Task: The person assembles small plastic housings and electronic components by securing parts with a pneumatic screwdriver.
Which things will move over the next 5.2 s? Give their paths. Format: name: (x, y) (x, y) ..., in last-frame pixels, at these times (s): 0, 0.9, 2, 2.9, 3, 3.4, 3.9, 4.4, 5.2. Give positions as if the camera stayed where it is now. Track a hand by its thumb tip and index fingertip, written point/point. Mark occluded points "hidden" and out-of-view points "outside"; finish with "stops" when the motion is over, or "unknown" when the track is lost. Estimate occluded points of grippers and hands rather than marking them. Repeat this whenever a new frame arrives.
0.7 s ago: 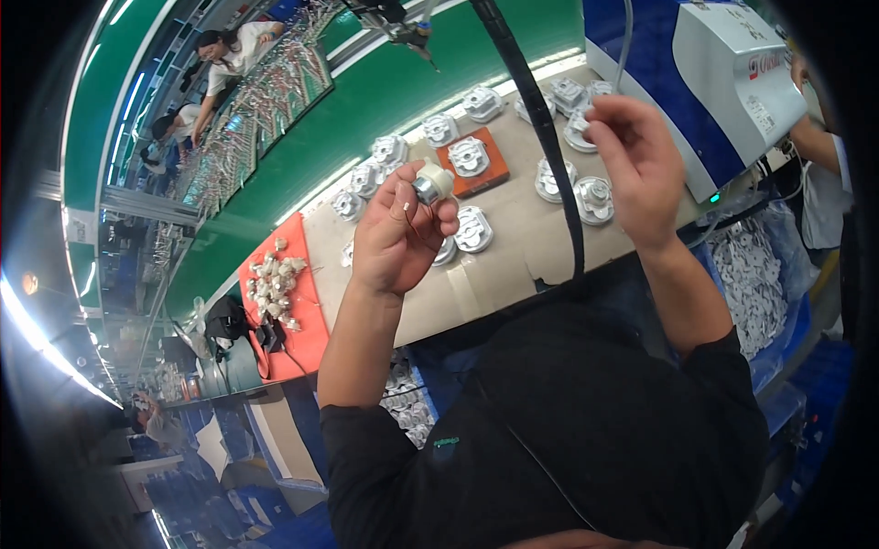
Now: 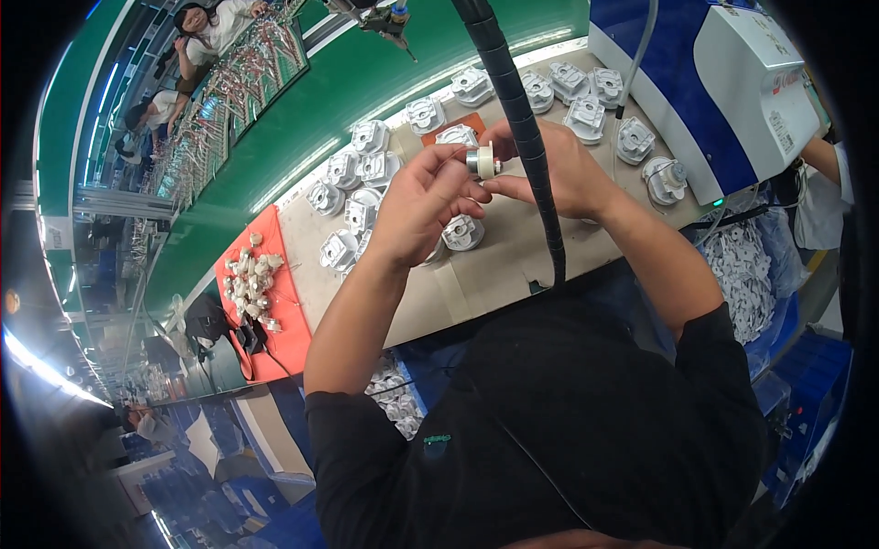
small round motor with wires: (482, 162) (448, 131) (457, 137) (457, 136) (458, 135) (457, 132) (453, 142) (462, 138) (441, 156)
white plastic housing: (456, 139) (456, 139) (456, 139) (456, 139) (456, 139) (456, 139) (456, 139) (456, 139) (443, 169)
black pneumatic screwdriver: (376, 15) hidden (398, 30) (433, 96) (434, 97) (438, 103) (415, 117) (409, 117) hidden
left hand: (466, 162)/(473, 148) (454, 140)/(446, 119) (461, 146)/(451, 130) (459, 147)/(453, 132) (459, 147)/(453, 132) (460, 145)/(455, 127) (460, 164)/(445, 137) (457, 167)/(445, 140) (443, 182)/(427, 157)
right hand: (493, 186)/(485, 142) (504, 143)/(508, 123) outside (355, 23)/(377, 1) (356, 23)/(377, 1) (353, 30)/(376, 10) (300, 25)/outside (314, 57)/(332, 31) unknown

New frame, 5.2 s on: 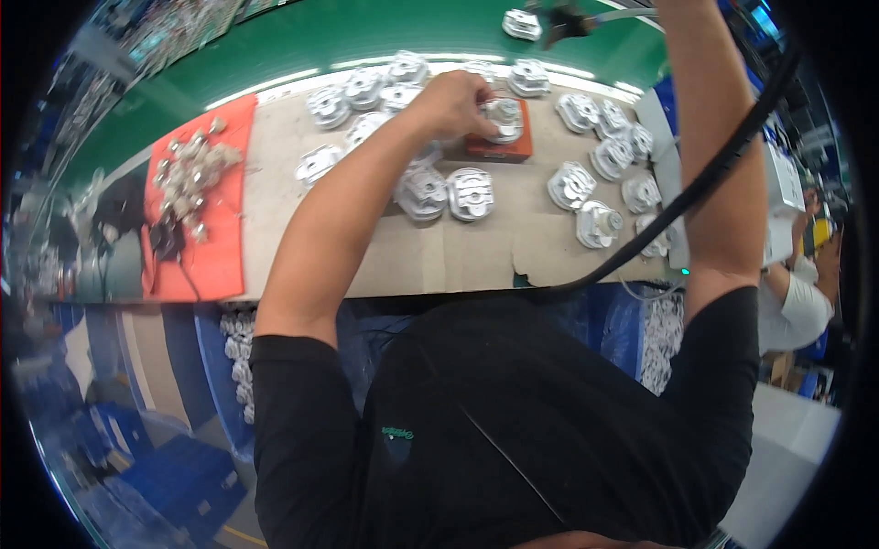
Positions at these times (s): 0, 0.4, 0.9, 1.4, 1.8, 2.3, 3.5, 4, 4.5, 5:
small round motor with wires: (504, 111) (300, 160) (296, 413) hidden hidden hidden hidden hidden hidden hidden
white plastic housing: (503, 124) (313, 156) (299, 415) hidden hidden hidden hidden hidden hidden hidden
white plastic housing: (521, 23) (521, 23) (521, 23) (521, 23) (521, 23) (474, 22) (521, 110) (549, 108) stops
small round motor with wires: (217, 126) (217, 126) (217, 126) (217, 126) (217, 126) (217, 126) (217, 126) (238, 100) (215, 66) (199, 32)
left hand: (494, 134)/(486, 105) (303, 181)/(269, 143) (301, 412)/(306, 420) (306, 375)/(294, 387) (307, 94)/(287, 66) (461, 34)/(474, 14) (555, 99)/(499, 89) (250, 66)/(227, 71) (223, 74)/(214, 67) (189, 33)/(200, 25)

